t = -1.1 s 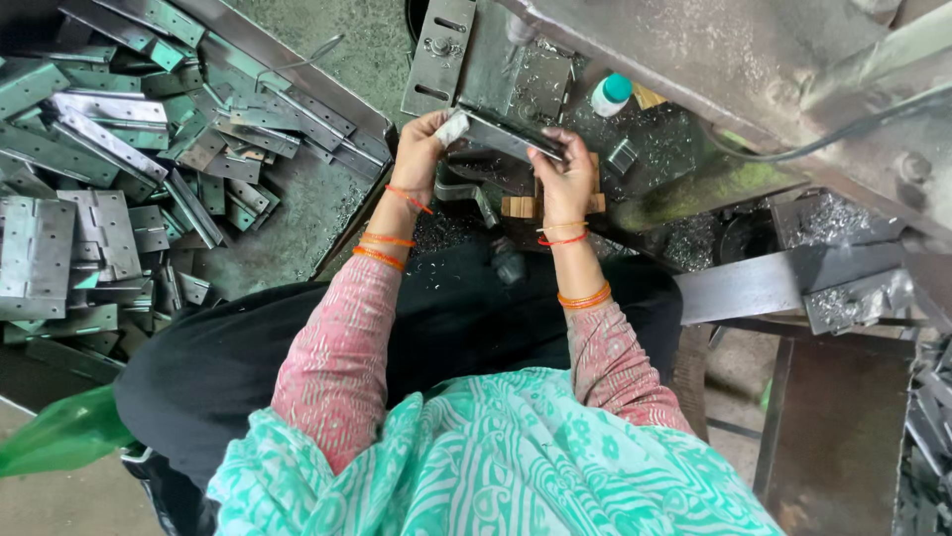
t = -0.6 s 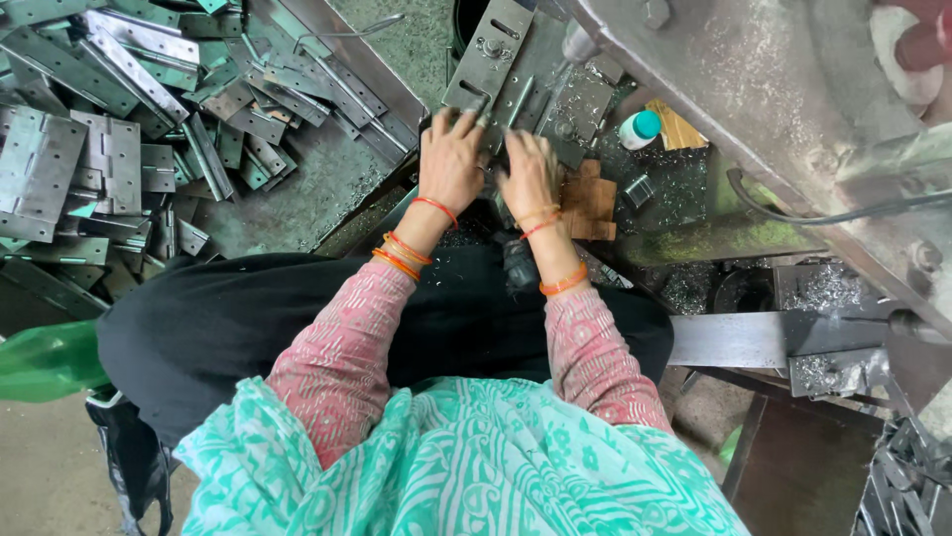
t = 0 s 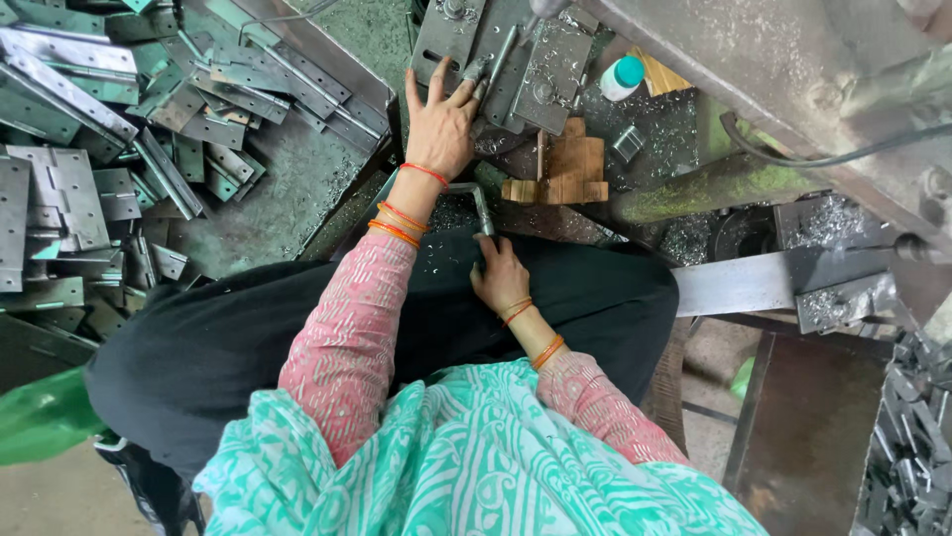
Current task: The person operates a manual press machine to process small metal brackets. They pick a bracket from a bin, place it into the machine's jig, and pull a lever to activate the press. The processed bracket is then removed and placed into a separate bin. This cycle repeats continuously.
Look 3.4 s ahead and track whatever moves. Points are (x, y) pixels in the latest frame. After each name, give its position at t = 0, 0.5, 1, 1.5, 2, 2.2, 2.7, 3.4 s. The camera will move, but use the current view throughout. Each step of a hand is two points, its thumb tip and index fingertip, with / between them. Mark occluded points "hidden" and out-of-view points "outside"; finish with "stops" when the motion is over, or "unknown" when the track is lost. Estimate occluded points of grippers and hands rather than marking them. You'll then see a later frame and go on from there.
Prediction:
steel hinge bracket: (498, 71) (508, 55) (509, 44) (513, 29) (506, 28) (510, 17) (511, 17) (496, 47)
bent metal press lever with black grip: (485, 220) (491, 204) stops
left hand: (467, 125)/(477, 88) (480, 101)/(483, 80) (483, 91)/(486, 71) (488, 78)/(493, 48) (485, 64)/(490, 37) (484, 58)/(488, 29) (490, 62)/(493, 33) (467, 90)/(475, 46)
right hand: (472, 264)/(476, 231) (484, 250)/(493, 222) (482, 246)/(494, 215) (483, 251)/(488, 220) (477, 254)/(481, 230) (479, 240)/(484, 212) (481, 248)/(486, 224) (477, 245)/(478, 220)

